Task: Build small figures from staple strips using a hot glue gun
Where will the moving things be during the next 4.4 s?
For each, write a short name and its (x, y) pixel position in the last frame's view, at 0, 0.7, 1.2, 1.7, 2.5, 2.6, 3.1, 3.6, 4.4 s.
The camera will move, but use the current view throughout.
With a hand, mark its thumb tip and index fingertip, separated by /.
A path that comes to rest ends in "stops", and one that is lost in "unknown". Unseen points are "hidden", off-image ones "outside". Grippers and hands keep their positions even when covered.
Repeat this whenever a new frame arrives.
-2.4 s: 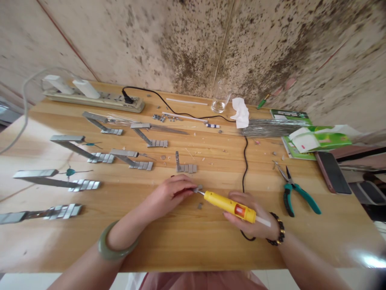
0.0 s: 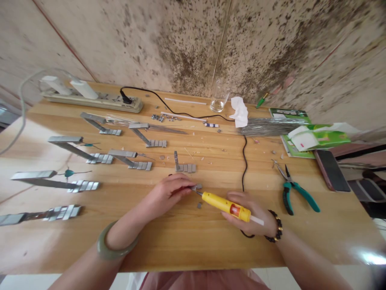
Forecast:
yellow hot glue gun: (228, 207) (239, 170) stops
left hand: (189, 189)/(197, 186) (188, 189)/(193, 187) (187, 190)/(190, 191) stops
right hand: (224, 214)/(234, 216) (242, 177)/(245, 168) (236, 183)/(234, 173) (206, 194)/(202, 187) (201, 192)/(200, 189) stops

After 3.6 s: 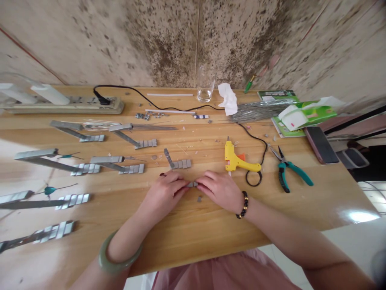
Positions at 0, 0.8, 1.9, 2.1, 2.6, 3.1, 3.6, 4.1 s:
left hand: (187, 186)/(189, 187) (187, 186)/(190, 186) (188, 186)/(190, 185) (187, 186)/(190, 185) (187, 186)/(190, 186) (187, 185)/(189, 183) (186, 183)/(189, 180) (185, 182)/(188, 179)
right hand: (198, 187)/(197, 184) (198, 186)/(196, 183) (198, 187)/(196, 183) (198, 187)/(196, 183) (197, 188)/(196, 180) (197, 189)/(198, 180) (191, 224)/(202, 216) (191, 225)/(200, 216)

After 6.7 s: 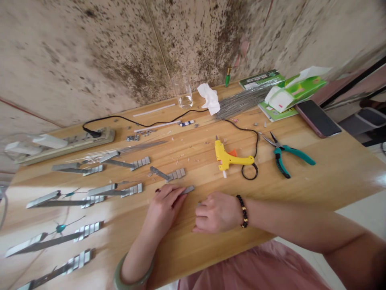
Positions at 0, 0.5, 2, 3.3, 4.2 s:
small gray staple block: (192, 188) (192, 188) (183, 186) (190, 188) (191, 190)
left hand: (184, 195)/(187, 190) (184, 195)/(187, 190) (178, 196)/(180, 198) (182, 193)/(185, 191) (184, 195)/(187, 193)
right hand: (193, 231)/(203, 221) (193, 231)/(202, 221) (194, 203)/(185, 183) (199, 194)/(188, 176) (196, 192)/(184, 180)

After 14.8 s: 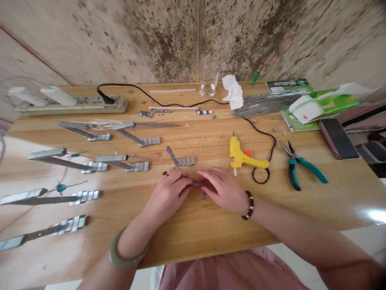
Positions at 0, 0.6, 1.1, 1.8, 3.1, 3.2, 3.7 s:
right hand: (203, 186)/(196, 175) (204, 184)/(195, 174) (205, 183)/(195, 174) (205, 185)/(196, 174) (202, 187)/(199, 187) stops

